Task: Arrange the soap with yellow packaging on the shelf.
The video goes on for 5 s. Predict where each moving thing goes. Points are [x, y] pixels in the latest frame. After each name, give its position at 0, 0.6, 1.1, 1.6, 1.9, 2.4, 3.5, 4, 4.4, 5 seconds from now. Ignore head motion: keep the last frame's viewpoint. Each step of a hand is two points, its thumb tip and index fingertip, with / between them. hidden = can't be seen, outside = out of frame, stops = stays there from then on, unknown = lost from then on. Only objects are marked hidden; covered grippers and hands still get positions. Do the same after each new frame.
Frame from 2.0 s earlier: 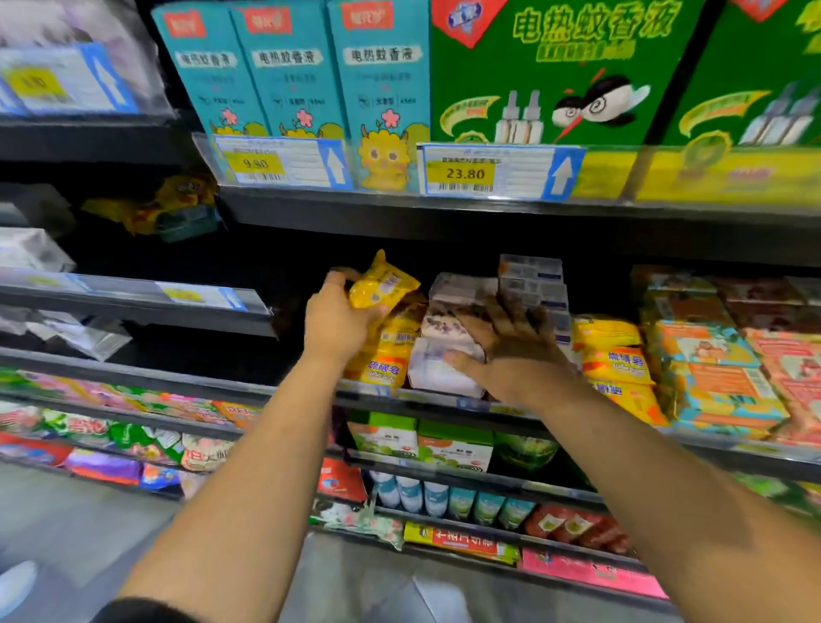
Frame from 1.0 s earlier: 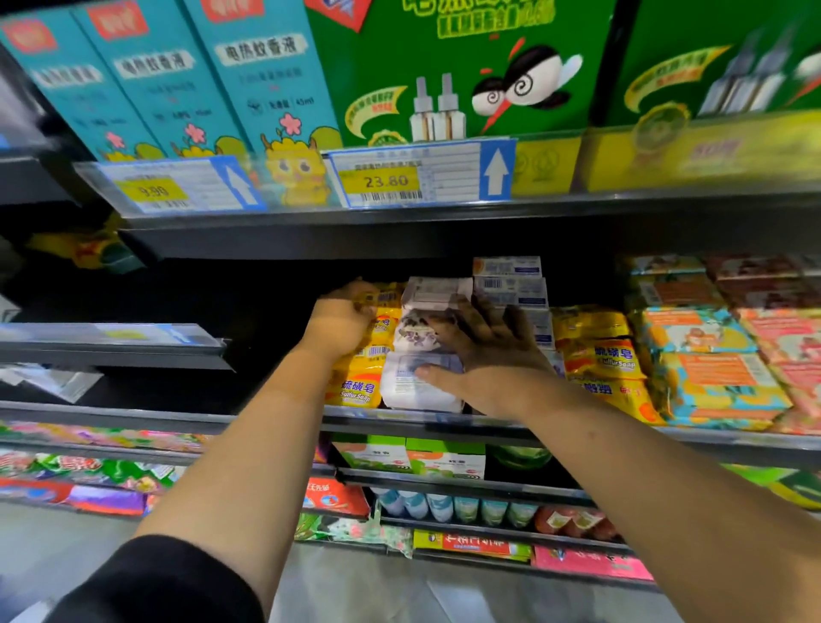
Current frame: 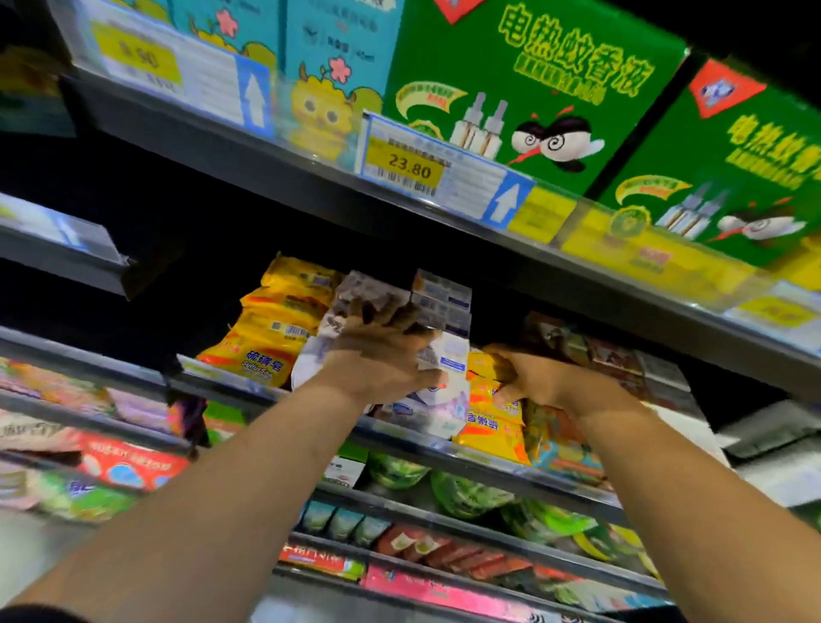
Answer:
yellow sulfur soap packet: [485, 364] [490, 360] [524, 343] [481, 416] [432, 446] [355, 481] [268, 593] [357, 523] [424, 412] [427, 368]
left hand: [445, 372]/[436, 323] [448, 369]/[440, 317] [445, 365]/[440, 320] [427, 412]/[495, 377] [411, 446]/[432, 408] [336, 456]/[329, 386] [235, 617]/[262, 566] [333, 511]/[347, 414] [400, 387]/[410, 381] [401, 387]/[408, 354]
right hand: [497, 414]/[486, 359] [492, 410]/[490, 339] [518, 354]/[542, 379] [480, 416]/[486, 393] [457, 436]/[455, 419] [358, 480]/[413, 409] [335, 557]/[310, 560] [386, 502]/[394, 481] [445, 426]/[438, 405] [497, 396]/[452, 356]

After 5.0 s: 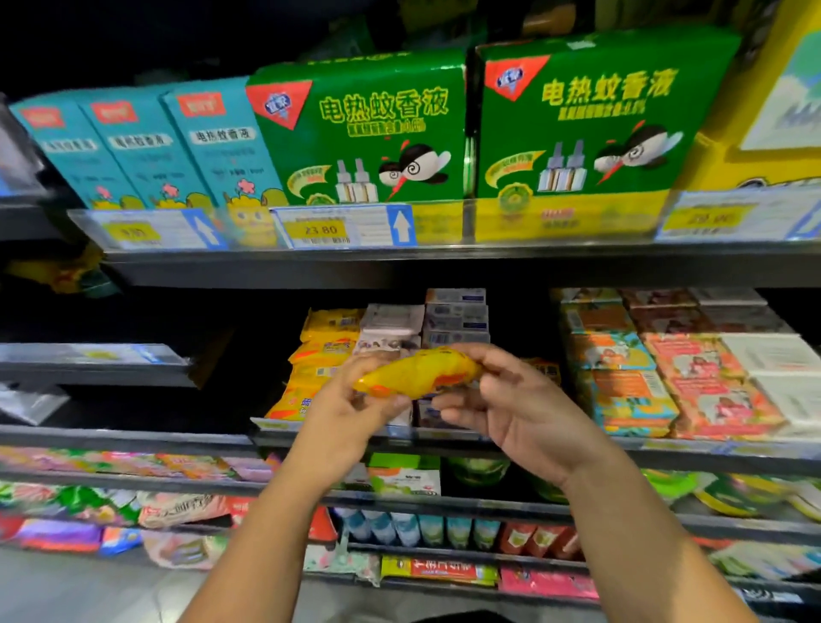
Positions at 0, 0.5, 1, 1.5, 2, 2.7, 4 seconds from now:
yellow sulfur soap packet: [417, 374] [452, 393] [445, 399] [415, 402] [427, 414] [317, 331] [326, 340]
yellow sulfur soap packet: [544, 371] [544, 371] [544, 371] [544, 371] [544, 371] [544, 371] [524, 374]
left hand: [410, 396]/[404, 366] [464, 399]/[434, 350] [453, 436]/[437, 373] [401, 385]/[391, 383] [431, 483]/[423, 351] [323, 348]/[306, 308] [472, 371]/[466, 328]
right hand: [465, 382]/[440, 357] [441, 436]/[451, 385] [448, 414]/[458, 352] [453, 365]/[443, 380] [445, 386]/[450, 348] [409, 378]/[411, 328] [535, 388]/[521, 340]

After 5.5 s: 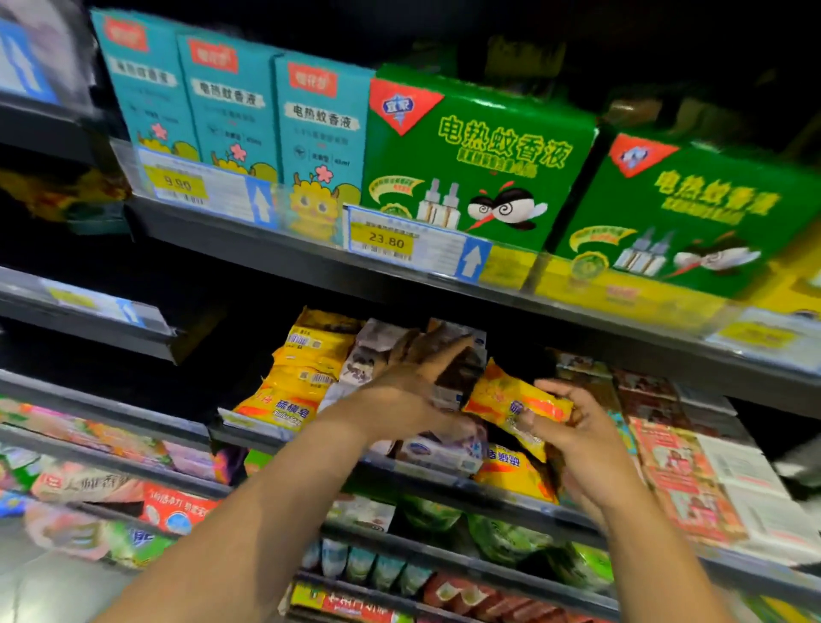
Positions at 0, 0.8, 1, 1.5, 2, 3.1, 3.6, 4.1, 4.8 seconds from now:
yellow sulfur soap packet: [516, 406] [471, 437] [481, 447] [471, 453] [473, 446] [479, 445] [473, 436] [476, 446] [486, 402]
left hand: [469, 434]/[479, 342] [447, 427]/[446, 386] [445, 487]/[459, 397] [449, 453]/[440, 431] [444, 437]/[435, 416] [467, 498]/[461, 412] [438, 422]/[437, 414] [435, 456]/[456, 418] [488, 421]/[464, 384]
right hand: [513, 419]/[529, 386] [460, 434]/[465, 407] [475, 432]/[490, 398] [463, 446]/[466, 423] [502, 418]/[456, 427] [482, 434]/[507, 390] [474, 475]/[471, 425] [499, 418]/[479, 420] [447, 436]/[476, 393]

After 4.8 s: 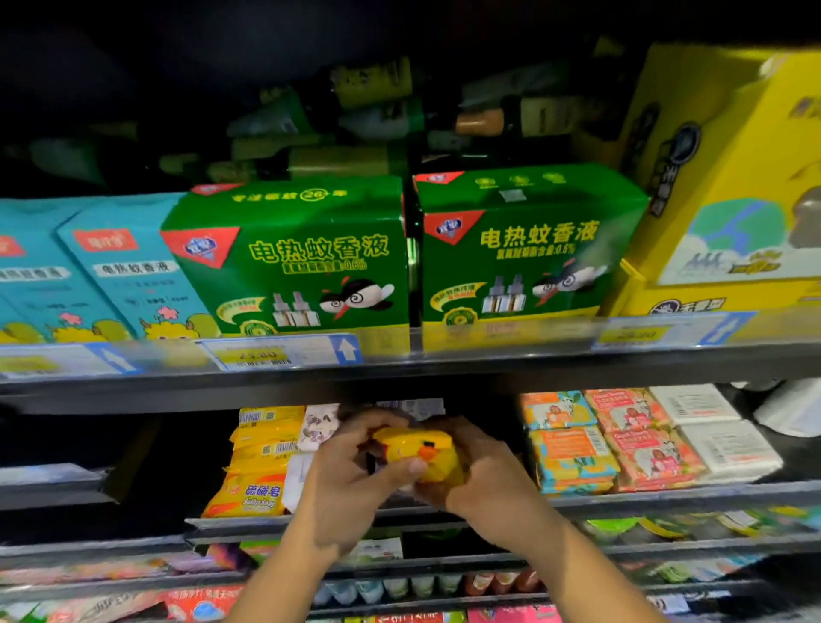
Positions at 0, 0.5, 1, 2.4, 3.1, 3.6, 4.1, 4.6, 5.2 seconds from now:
yellow sulfur soap packet: [421, 455] [374, 484] [349, 502] [264, 448] [255, 449] stops
yellow sulfur soap packet: hidden hidden [462, 487] hidden [479, 475] [481, 468] [426, 543] [407, 499] [407, 517]
left hand: [433, 465]/[405, 431] [381, 513]/[361, 458] [329, 489]/[327, 490] [254, 475]/[264, 442] [414, 464]/[407, 406] [401, 447]/[403, 395] [404, 527]/[427, 500] [388, 493]/[385, 438] [393, 526]/[397, 501]
right hand: [402, 488]/[418, 437] [383, 498]/[402, 440] [375, 480]/[376, 490] [409, 474]/[414, 430] [491, 481]/[485, 448] [462, 484]/[480, 467] [432, 512]/[427, 508] [423, 507]/[431, 476] [405, 540]/[410, 498]

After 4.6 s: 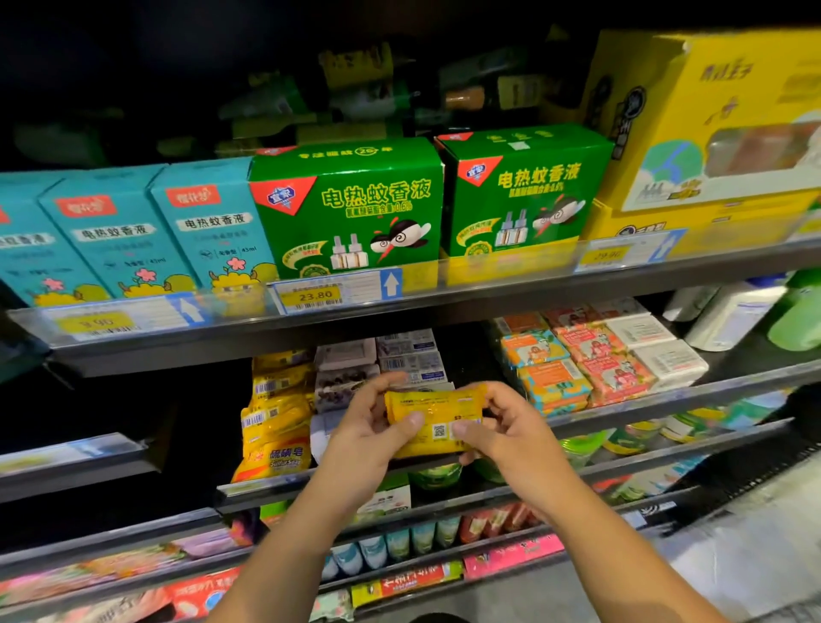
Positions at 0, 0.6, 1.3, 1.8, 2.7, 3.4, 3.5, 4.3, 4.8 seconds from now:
yellow sulfur soap packet: [435, 421] [440, 430] [427, 426] [436, 423] [432, 432] [442, 415] [454, 414] [430, 408] [459, 382]
left hand: [420, 416]/[410, 374] [433, 436]/[430, 419] [416, 417]/[419, 408] [411, 439]/[429, 401] [411, 438]/[414, 401] [434, 426]/[419, 385] [439, 437]/[429, 395] [412, 393]/[407, 405] [417, 399]/[437, 368]
right hand: [451, 423]/[453, 399] [444, 445]/[442, 414] [451, 423]/[435, 412] [456, 405]/[450, 387] [451, 403]/[438, 393] [440, 454]/[446, 386] [456, 440]/[466, 367] [446, 380]/[444, 398] [466, 388]/[465, 357]

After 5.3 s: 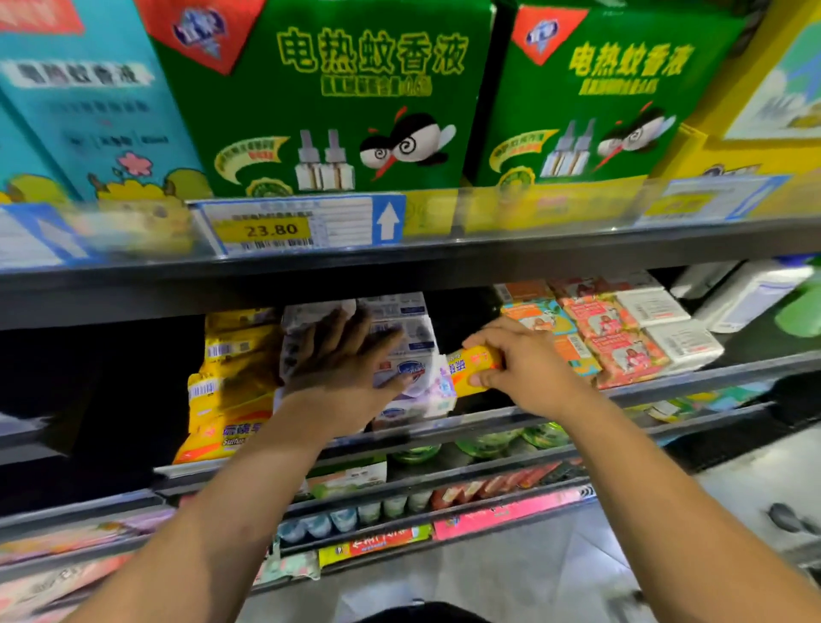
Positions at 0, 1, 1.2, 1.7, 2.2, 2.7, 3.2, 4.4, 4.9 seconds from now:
yellow sulfur soap packet: [240, 346] [240, 346] [240, 346] [240, 346] [231, 345] [221, 337] [413, 313] [516, 311] [450, 319]
yellow sulfur soap packet: [231, 384] [231, 384] [231, 384] [239, 385] [218, 394] [218, 392] [326, 335] [487, 352] [463, 353]
yellow sulfur soap packet: [472, 369] [485, 393] stops
left hand: [411, 368]/[399, 316] [408, 371]/[396, 328] [334, 351]/[347, 331] [228, 414]/[211, 366] [215, 421]/[193, 408] [210, 417]/[183, 397] [321, 359]/[289, 324] [492, 360]/[471, 371] [417, 359]/[391, 310]
right hand: [471, 381]/[462, 346] [471, 356]/[464, 346] [430, 330]/[428, 322] [267, 361]/[270, 322] [257, 376]/[227, 332] [236, 354]/[216, 302] [415, 338]/[449, 331] [521, 330]/[535, 316] [464, 327]/[482, 333]

